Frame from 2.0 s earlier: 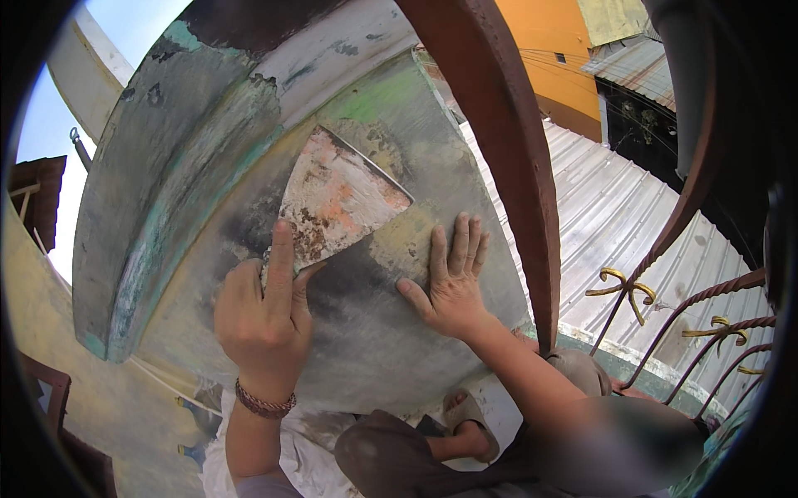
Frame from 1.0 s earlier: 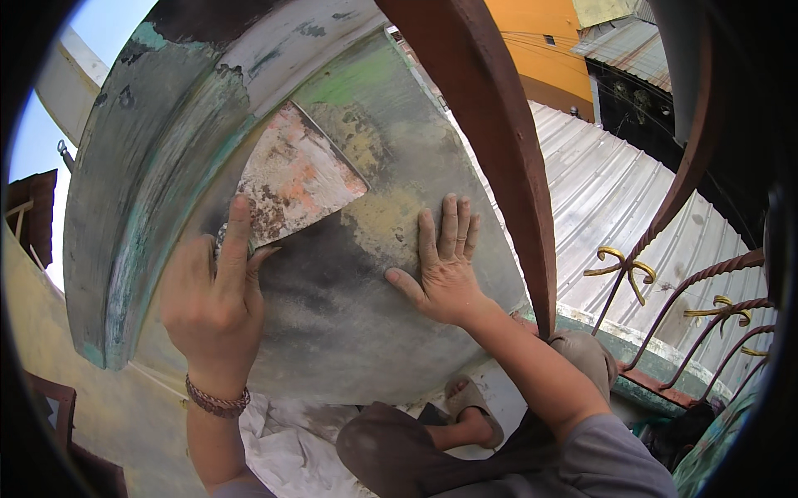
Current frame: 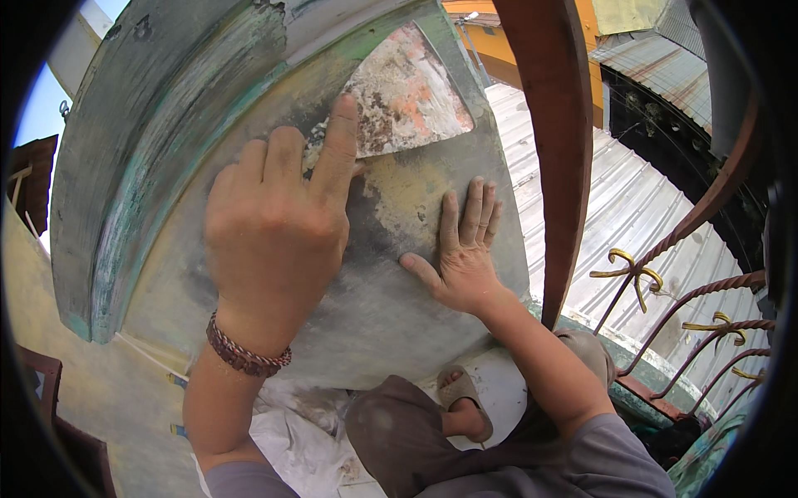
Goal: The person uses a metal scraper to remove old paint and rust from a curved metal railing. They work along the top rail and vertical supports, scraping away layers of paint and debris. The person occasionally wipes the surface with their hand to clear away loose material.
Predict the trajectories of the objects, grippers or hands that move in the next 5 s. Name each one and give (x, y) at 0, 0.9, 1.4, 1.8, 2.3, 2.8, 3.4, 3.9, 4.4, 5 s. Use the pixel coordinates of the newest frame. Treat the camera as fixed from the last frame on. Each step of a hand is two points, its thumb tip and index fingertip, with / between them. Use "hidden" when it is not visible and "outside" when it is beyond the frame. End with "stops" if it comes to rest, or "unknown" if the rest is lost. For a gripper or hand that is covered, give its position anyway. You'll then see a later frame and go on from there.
paint-stained metal scraper: (380, 110) (323, 152) (265, 183) (294, 152) (381, 77) (388, 79) (381, 32) (427, 232) (621, 191) (540, 50)
left hand: (339, 164)/(362, 93) (302, 226)/(286, 157) (235, 243)/(218, 183) (265, 216)/(251, 146) (333, 143)/(342, 63) (336, 144)/(346, 63) (340, 112)/(336, 31) (443, 291)/(418, 262) (565, 254)/(541, 213) (538, 219)/(529, 186)

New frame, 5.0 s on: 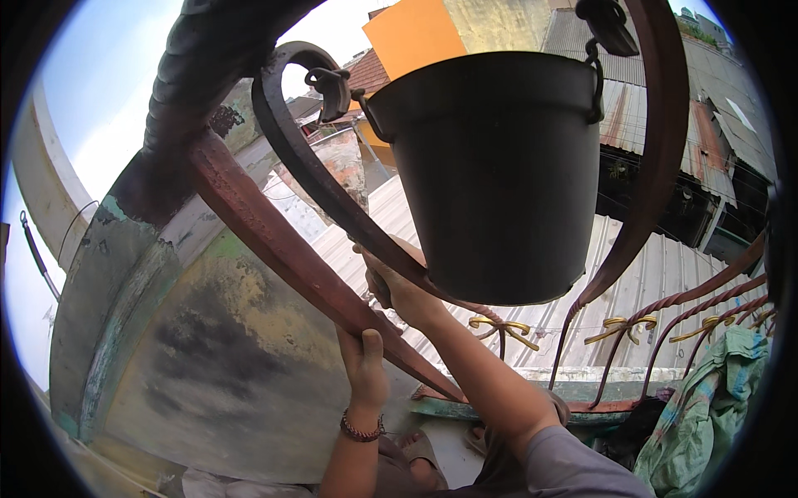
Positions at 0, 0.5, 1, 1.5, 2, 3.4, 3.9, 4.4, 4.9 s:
paint-stained metal scraper: (347, 199) (328, 186) (329, 186) (327, 190) (328, 188) (339, 189) (346, 186) (332, 189) (329, 187)
left hand: (361, 327)/(364, 300) (259, 285)/(312, 262) (269, 278)/(328, 265) (268, 277)/(330, 269) (265, 276)/(326, 266) (269, 275)/(329, 267) (269, 277)/(327, 266) (266, 277)/(321, 268) (267, 275)/(319, 264)
right hand: (364, 249)/(360, 257) (344, 242)/(337, 243) (355, 225)/(341, 237) (362, 229)/(345, 243) (362, 223)/(345, 240) (362, 227)/(343, 247) (370, 223)/(351, 239) stops

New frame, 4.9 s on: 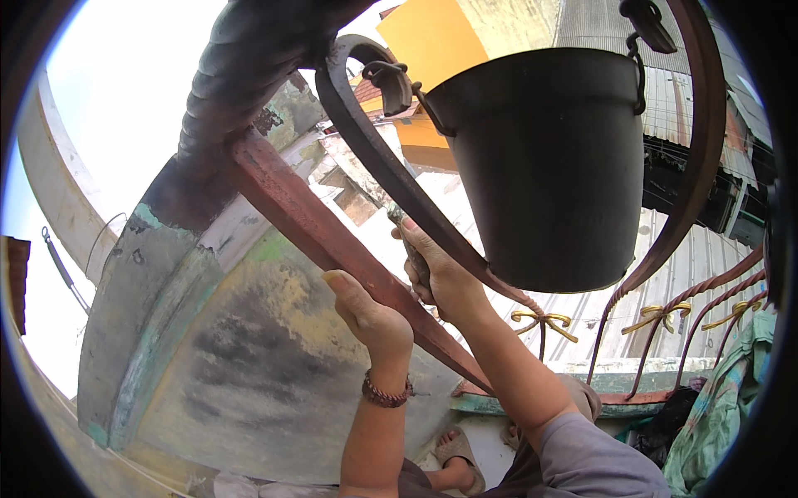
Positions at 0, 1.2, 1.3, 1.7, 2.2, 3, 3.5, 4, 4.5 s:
paint-stained metal scraper: (372, 187) (379, 182) (381, 183) (378, 187) (375, 187) (371, 186) (356, 178) (368, 175) (380, 172)
left hand: (314, 277)/(365, 264) (318, 280)/(369, 263) (319, 277)/(369, 262) (318, 275)/(366, 259) (324, 276)/(366, 257) (321, 275)/(372, 263) (317, 273)/(361, 257) (321, 275)/(371, 283) (322, 271)/(370, 261)

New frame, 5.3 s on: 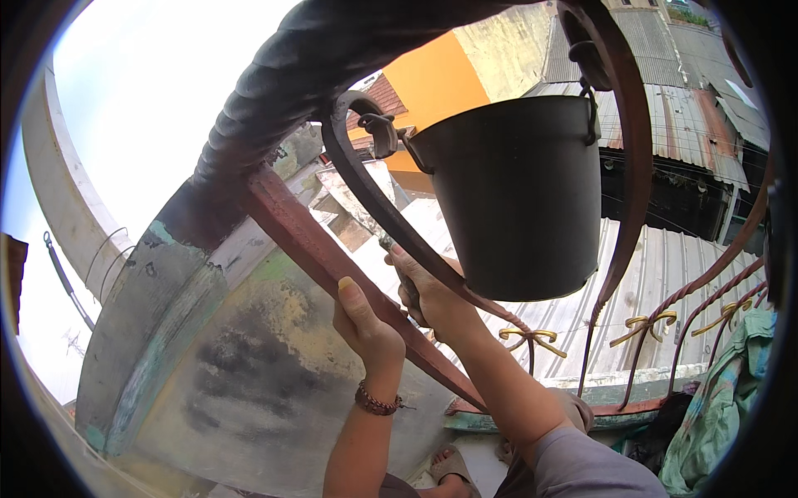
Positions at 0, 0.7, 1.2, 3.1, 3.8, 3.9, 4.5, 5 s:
paint-stained metal scraper: (360, 212) (366, 200) (387, 194) (351, 191) (347, 184) (339, 171) (349, 193) (348, 193)
left hand: (330, 285)/(371, 289) (330, 285)/(370, 279) (325, 289)/(371, 284) (329, 294)/(339, 261) (329, 291)/(360, 268) stops
right hand: (394, 245)/(385, 263) (393, 239)/(387, 257) (390, 252)/(393, 250) (376, 266)/(378, 217) (354, 265)/(359, 223) (355, 256)/(359, 224) (363, 270)/(366, 240) (359, 263)/(361, 237)

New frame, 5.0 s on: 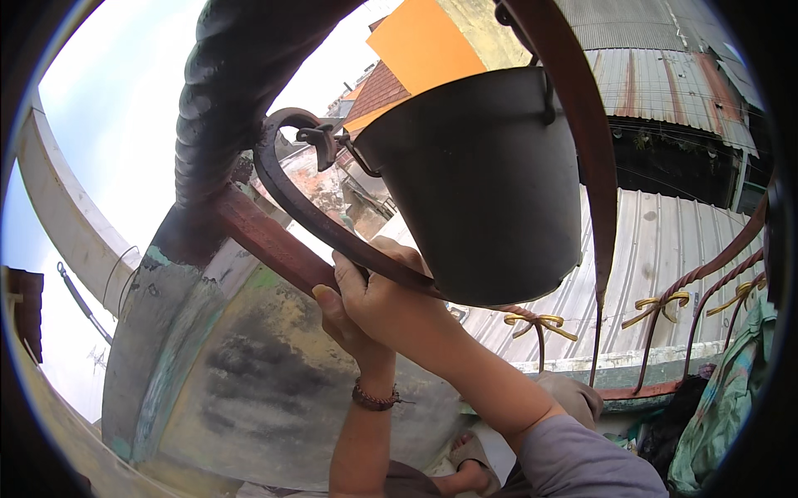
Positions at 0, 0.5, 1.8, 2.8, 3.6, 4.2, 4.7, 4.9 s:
paint-stained metal scraper: (324, 199) (317, 212) (338, 175) (321, 173) (318, 172) (317, 184) (322, 174) (309, 163)
left hand: (315, 294)/(348, 267) (319, 295)/(345, 261) (425, 312)/(427, 311) (432, 319)/(427, 312) stops
right hand: (341, 267)/(342, 241) (348, 259)/(346, 225) (396, 221)/(394, 192) (380, 220)/(388, 199) (378, 223)/(391, 202) (368, 231)/(383, 208) (375, 224)/(384, 197) (364, 220)/(373, 194)

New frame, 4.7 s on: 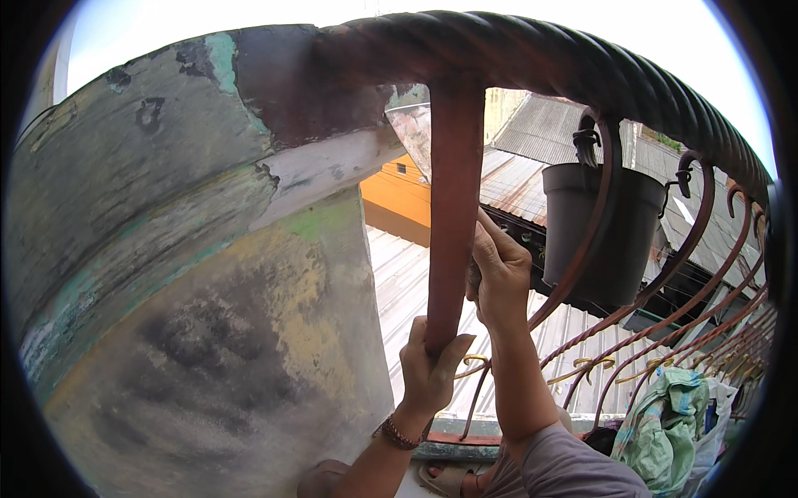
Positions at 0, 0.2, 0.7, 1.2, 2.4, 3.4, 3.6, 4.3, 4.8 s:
paint-stained metal scraper: (421, 147) (423, 128) (442, 151) (449, 131) (454, 165) (460, 170) (459, 178) (457, 179) (447, 175)
right hand: (472, 223)/(465, 203) (469, 215)/(460, 195) (483, 225)/(472, 211) (488, 217)/(476, 202) (486, 234)/(485, 215) (488, 249)/(485, 229) (481, 248)/(477, 228) (474, 245)/(466, 222) (478, 243)/(470, 223)

